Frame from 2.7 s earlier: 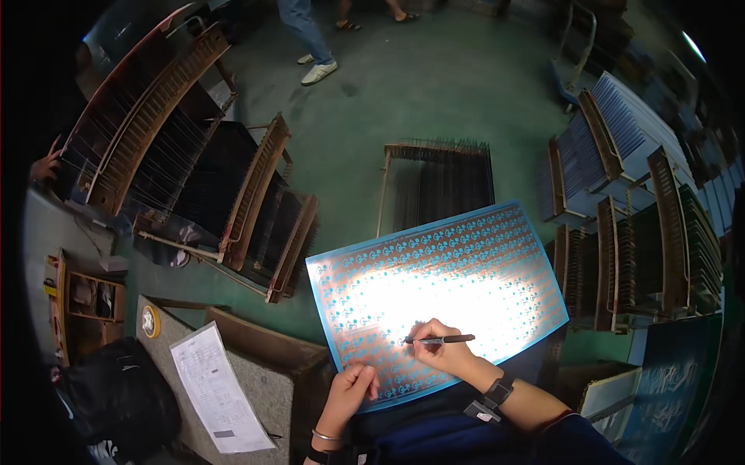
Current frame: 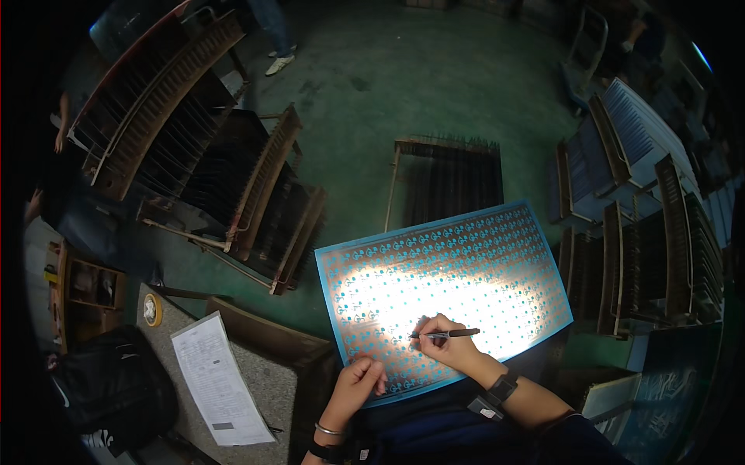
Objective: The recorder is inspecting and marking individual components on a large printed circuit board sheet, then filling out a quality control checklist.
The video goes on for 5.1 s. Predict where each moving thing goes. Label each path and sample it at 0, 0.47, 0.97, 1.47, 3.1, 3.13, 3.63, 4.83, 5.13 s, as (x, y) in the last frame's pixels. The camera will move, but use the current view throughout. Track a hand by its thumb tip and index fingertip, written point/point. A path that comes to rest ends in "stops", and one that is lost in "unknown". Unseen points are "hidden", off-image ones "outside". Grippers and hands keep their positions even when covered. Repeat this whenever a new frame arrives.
blue-patterned copper circuit board sheet: (443, 300) (445, 299) (445, 299) (445, 299) (443, 288) (441, 287) (426, 288) (443, 280) (428, 263)
black marker pen: (447, 334) (437, 346) (414, 361) (428, 351) (589, 299) (589, 299) (581, 302) (588, 295) hidden
left hand: (379, 364)/(383, 379) (386, 371)/(392, 369) (386, 380)/(389, 378) (377, 375)/(380, 372) (264, 332)/(270, 333) (260, 333)/(266, 334) (258, 351)/(272, 359) (299, 343)/(299, 326) (282, 340)/(275, 324)
right hand: (419, 340)/(424, 334) (408, 363)/(410, 358) (391, 377)/(390, 370) (414, 360)/(409, 358) (576, 289)/(571, 268) (576, 289)/(571, 267) (569, 290)/(562, 283) (577, 278)/(570, 269) (596, 243)/(591, 228)

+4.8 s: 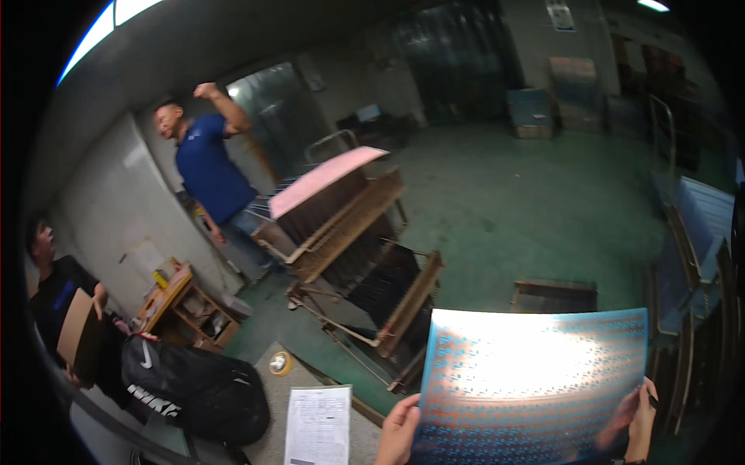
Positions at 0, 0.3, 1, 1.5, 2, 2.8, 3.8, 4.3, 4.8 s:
blue-patterned copper circuit board sheet: (533, 389) (524, 376) (491, 375) (487, 308) (511, 318) (526, 314) (493, 364) (493, 367) (493, 375)
black marker pen: (652, 400) hidden hidden hidden hidden hidden (639, 380) (638, 383) (635, 387)
left hand: (422, 408)/(424, 399) (407, 407)/(406, 396) (411, 402)/(419, 384) (480, 422)/(484, 403) (467, 428)/(475, 409) (444, 414)/(456, 406) (380, 424)/(388, 417) (376, 424)/(382, 418) (362, 424)/(366, 417)
right hand: (644, 387)/(640, 381) (660, 351)/(659, 339) (630, 373)/(623, 359) (589, 379)/(576, 373) (600, 375)/(594, 359) (599, 348)/(593, 336) (627, 363)/(627, 349) (626, 366)/(623, 354) (619, 371)/(607, 371)

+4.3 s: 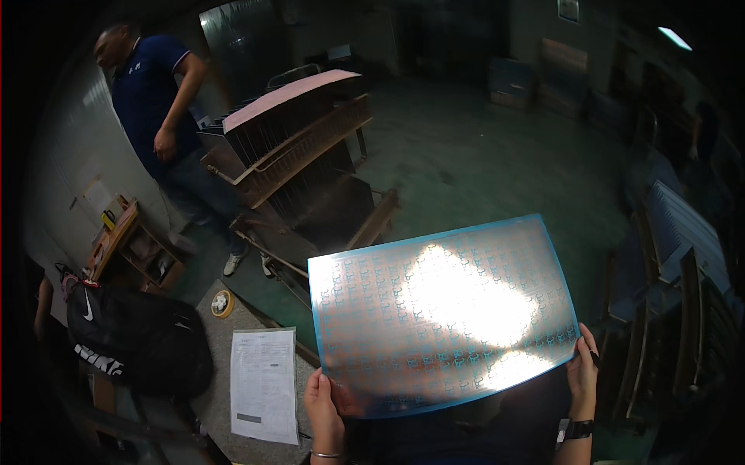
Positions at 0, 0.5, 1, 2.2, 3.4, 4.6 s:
blue-patterned copper circuit board sheet: (446, 317) (448, 325) (449, 327) (428, 320) (455, 334) (492, 354)
black marker pen: (594, 357) (591, 360) (581, 362) (570, 369) (592, 351) hidden
left hand: (322, 375)/(328, 368) (307, 374)/(311, 366) (305, 377)/(318, 385) (281, 374)/(297, 380) (307, 369)/(314, 361) (354, 371)/(347, 351)
right hand: (584, 337)/(580, 324) (576, 340)/(563, 339) (568, 345)/(555, 337) (552, 359)/(548, 348) (584, 329)/(584, 319) (605, 343)/(593, 325)

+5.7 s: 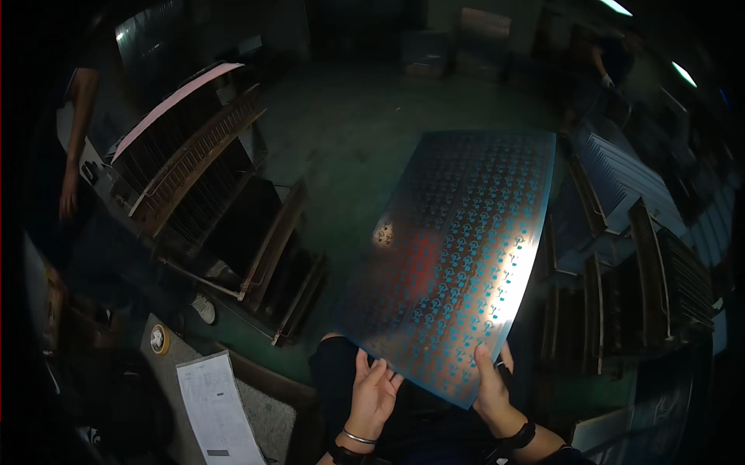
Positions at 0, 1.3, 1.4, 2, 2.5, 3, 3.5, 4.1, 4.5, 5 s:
blue-patterned copper circuit board sheet: (454, 267) (406, 258) (399, 266) hidden hidden hidden hidden hidden hidden hidden
blue-patterned copper circuit board sheet: hidden hidden hidden hidden (507, 394) (507, 394) (507, 394) (507, 394) (527, 401) (553, 400)
black marker pen: (498, 362) (423, 293) (402, 300) (483, 332) (540, 350) (558, 369) (560, 368) (556, 376) (540, 383) (558, 393)
right hand: (484, 346)/(478, 328) (419, 284)/(426, 262) (402, 295)/(408, 272) (466, 326)/(462, 316) (527, 337)/(522, 326) (549, 357)/(547, 347) (549, 358)/(548, 348) (546, 366)/(546, 358) (532, 375)/(530, 366) (550, 399)/(553, 384)

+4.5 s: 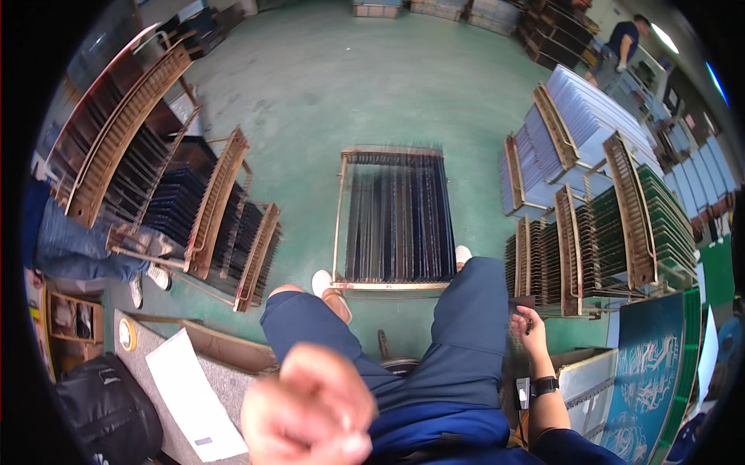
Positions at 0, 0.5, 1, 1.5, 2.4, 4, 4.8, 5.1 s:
blue-patterned copper circuit board sheet: (517, 351) (544, 348) (540, 351) (530, 337) (545, 310) (442, 194) (439, 258) (430, 265)
black marker pen: (529, 327) (547, 339) (544, 347) (523, 353) (537, 326) (548, 271) (586, 279) (577, 282)
left hand: outside/(308, 379) (372, 319)/(358, 295) (384, 303)/(378, 282) outside/(411, 456) unknown
right hand: (520, 318)/(518, 308) (540, 345)/(542, 329) (533, 348)/(546, 337) (515, 356)/(523, 348) (538, 327)/(543, 315) (543, 257)/(539, 243) (572, 256)/(553, 245) (559, 259)/(543, 246)

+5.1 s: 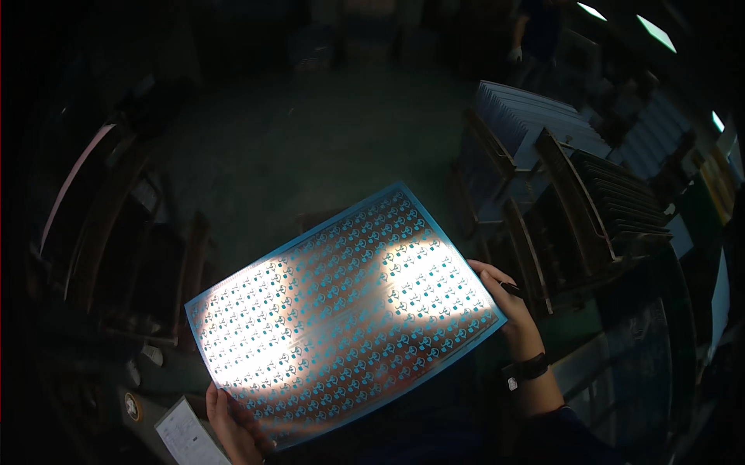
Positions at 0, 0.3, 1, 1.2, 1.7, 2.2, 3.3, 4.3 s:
blue-patterned copper circuit board sheet: (346, 319) (342, 325) (329, 326) (328, 326) (334, 351) (328, 351) (324, 294) (309, 235)
black marker pen: (510, 288) (504, 288) (501, 298) (501, 301) (513, 284) hidden (480, 306) (429, 333)
left hand: (224, 392)/(225, 380) (217, 389)/(217, 376) (206, 393)/(210, 386) (203, 398)/(226, 427) (190, 396)/(187, 386) (198, 392)/(192, 371) (266, 386)/(258, 367) (262, 386)/(277, 354)
right hand: (483, 273)/(466, 266) (478, 276)/(469, 265) (479, 290)/(469, 277) (477, 293)/(467, 279) (486, 268)/(484, 261) (489, 268)/(460, 270) (452, 304)/(433, 289) (399, 324)/(385, 300)

